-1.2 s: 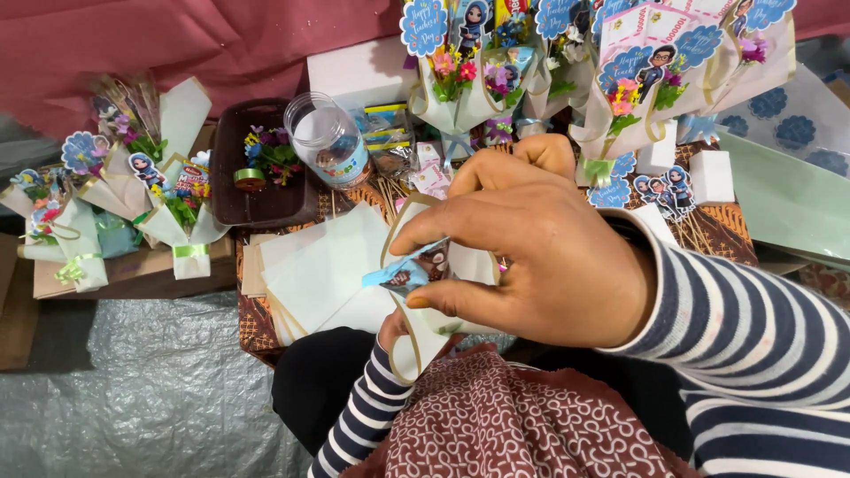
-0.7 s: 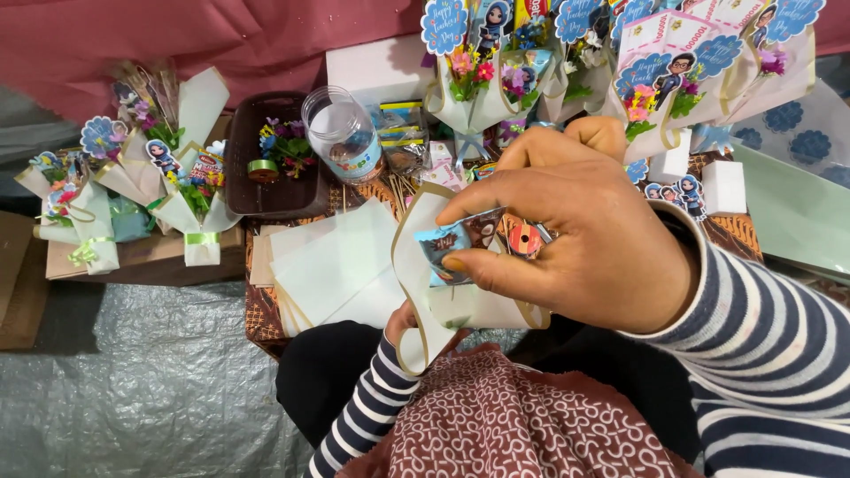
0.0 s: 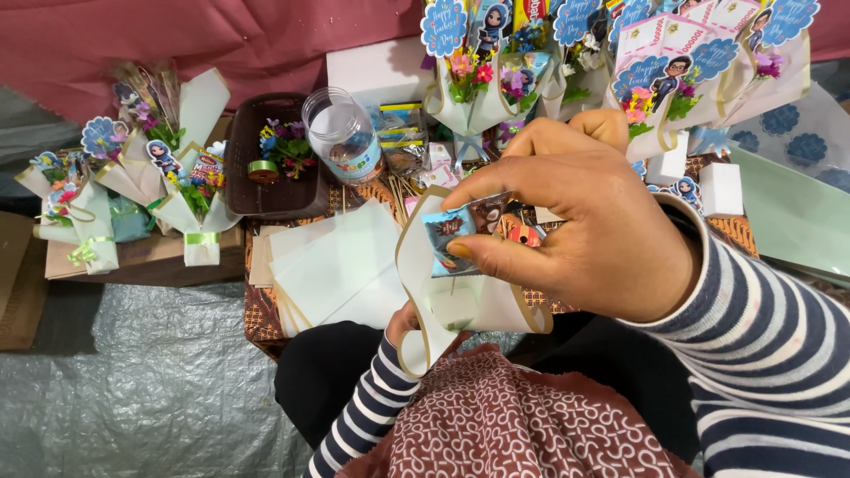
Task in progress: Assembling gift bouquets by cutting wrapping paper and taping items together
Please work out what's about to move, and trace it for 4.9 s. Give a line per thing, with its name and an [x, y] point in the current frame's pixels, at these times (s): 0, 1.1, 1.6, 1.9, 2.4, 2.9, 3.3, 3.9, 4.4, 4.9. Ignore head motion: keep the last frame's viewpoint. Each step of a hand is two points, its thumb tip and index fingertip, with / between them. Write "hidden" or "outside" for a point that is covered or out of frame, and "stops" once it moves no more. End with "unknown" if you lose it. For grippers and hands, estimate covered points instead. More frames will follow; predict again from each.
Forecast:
cream paper bouquet wrapper with gold trim: [458, 297] [464, 294] [466, 286] [468, 287] [468, 286] [468, 287] [469, 284] [466, 289] [476, 284] [441, 256]
light blue snack packet on a stick: [458, 235] [454, 232] [457, 228] [467, 228] [462, 230] [457, 241] [455, 242] [448, 251] [466, 249] [421, 214]
left hand: [460, 340]/[452, 300] [465, 344]/[459, 303] [467, 343]/[457, 303] [468, 342]/[459, 300] [468, 340]/[458, 298] [469, 339]/[460, 298] [471, 340]/[461, 300] [462, 339]/[455, 294] [464, 340]/[456, 300] [460, 327]/[438, 286]
right hand: [462, 256]/[455, 215] [457, 246]/[451, 207] [458, 235]/[452, 206] [468, 233]/[464, 197] [466, 256]/[453, 201] [454, 258]/[456, 215] [451, 266]/[454, 220] [450, 269]/[451, 226] [462, 212]/[481, 204] [480, 231]/[489, 179]

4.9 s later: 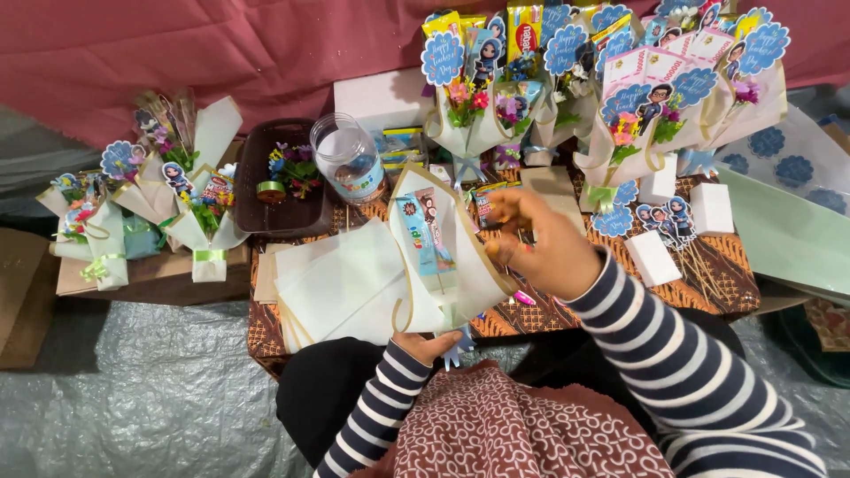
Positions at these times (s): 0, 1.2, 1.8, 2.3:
cream paper bouquet wrapper with gold trim: [444, 272] [407, 276] [416, 280] [425, 290]
light blue snack packet on a stick: [425, 232] [393, 249] [405, 258] [421, 266]
left hand: [462, 342]/[441, 302] [432, 325]/[416, 301] [445, 326]/[426, 287] [443, 327]/[414, 282]
right hand: [480, 244]/[488, 197] [487, 214]/[508, 202] [483, 197]/[493, 186] [410, 260]/[418, 225]

